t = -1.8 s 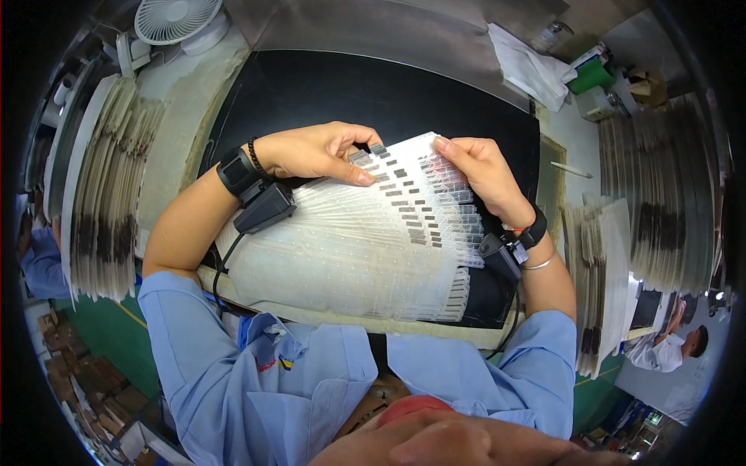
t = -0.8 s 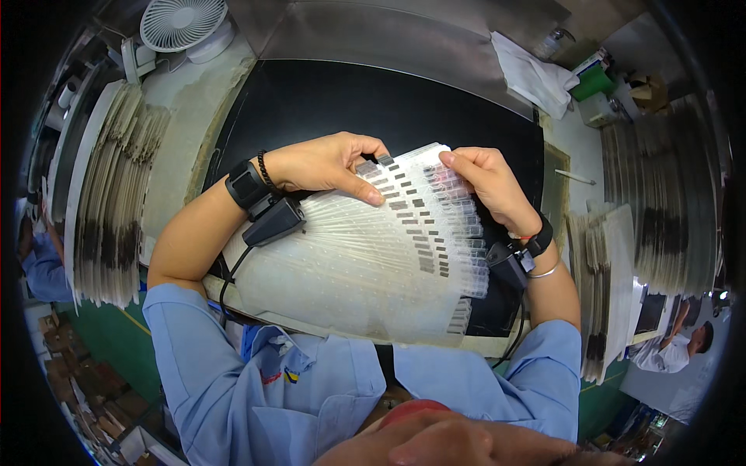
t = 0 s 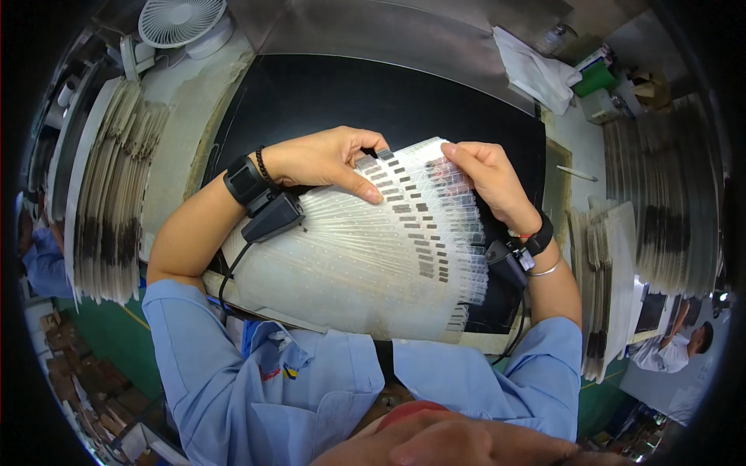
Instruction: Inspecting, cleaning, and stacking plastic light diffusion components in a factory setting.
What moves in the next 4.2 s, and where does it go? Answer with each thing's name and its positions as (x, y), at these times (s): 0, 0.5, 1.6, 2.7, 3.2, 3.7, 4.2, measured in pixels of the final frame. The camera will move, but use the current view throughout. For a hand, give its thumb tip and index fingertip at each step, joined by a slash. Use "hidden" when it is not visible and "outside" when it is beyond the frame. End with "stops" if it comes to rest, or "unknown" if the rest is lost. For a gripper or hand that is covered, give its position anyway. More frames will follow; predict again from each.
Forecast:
left hand: (379, 200)/(388, 176) (379, 188)/(389, 172) (381, 194)/(389, 173) (384, 177)/(391, 173) (383, 176)/(389, 174) (388, 179)/(396, 172) (387, 189)/(392, 173)
right hand: (444, 147)/(434, 165) (444, 147)/(433, 165) (442, 151)/(438, 171) (439, 162)/(437, 175) (448, 160)/(439, 172) (445, 145)/(435, 165) (445, 149)/(436, 165)

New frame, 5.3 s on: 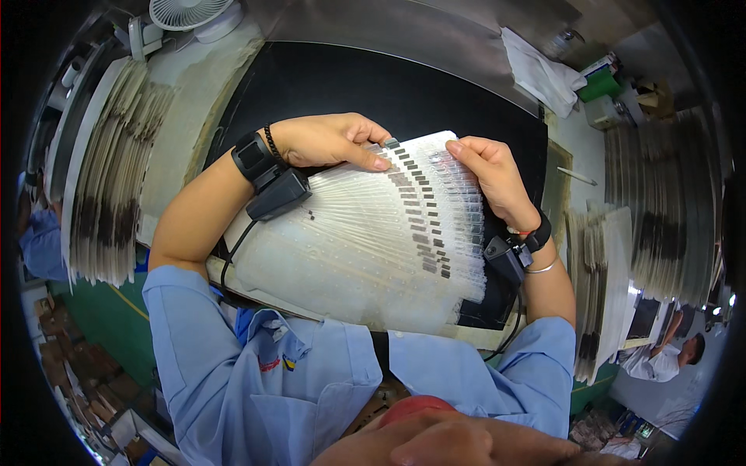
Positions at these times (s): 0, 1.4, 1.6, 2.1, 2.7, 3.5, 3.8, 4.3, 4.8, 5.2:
left hand: (390, 173)/(396, 169) (391, 174)/(401, 165) (390, 169)/(398, 163) (394, 175)/(402, 165) (392, 165)/(407, 157) (395, 166)/(406, 160) stops

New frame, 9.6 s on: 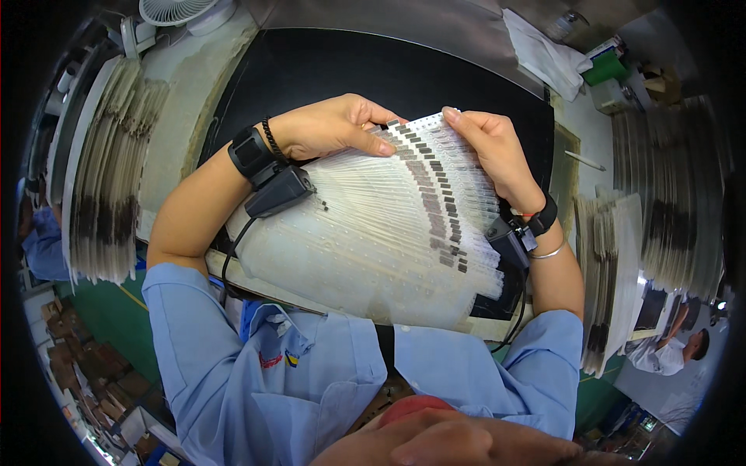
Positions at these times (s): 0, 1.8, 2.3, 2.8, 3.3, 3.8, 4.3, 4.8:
stack of translucent plastic diffusion sheets: (369, 225) (393, 105) (383, 109) (390, 117) (391, 109) (376, 185) (369, 209) (368, 206)
left hand: (397, 155)/(412, 137) (375, 124)/(367, 81) (276, 114)/(261, 44) (231, 64)/(250, 65) (409, 111)/(428, 41) (366, 212)/(414, 179) (387, 114)/(412, 97) (417, 206)/(435, 157)
right hand: (450, 118)/(439, 132) (473, 172)/(466, 133) (437, 147)/(442, 103) (443, 141)/(450, 120) (435, 145)/(436, 125) (495, 213)/(476, 221) (473, 261)/(469, 248) (474, 246)/(476, 245)

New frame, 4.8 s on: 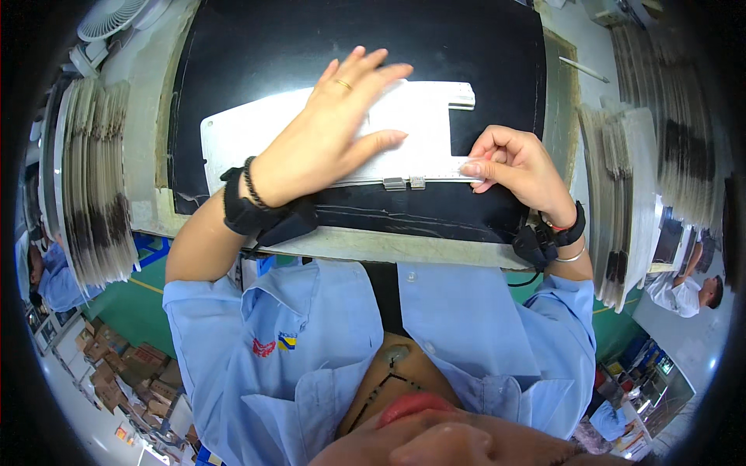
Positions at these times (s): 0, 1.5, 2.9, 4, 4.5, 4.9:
stack of translucent plastic diffusion sheets: (340, 136) (337, 129) (337, 125) (351, 116) (353, 115) (356, 112)
left hand: (393, 127)/(404, 71) (398, 143)/(404, 82) (395, 150)/(408, 91) (408, 186)/(455, 138) (415, 185)/(445, 113) (414, 189)/(449, 115)
right hand: (468, 165)/(471, 164) (466, 154)/(481, 163) (466, 159)/(475, 160) (463, 161)/(474, 142) stops

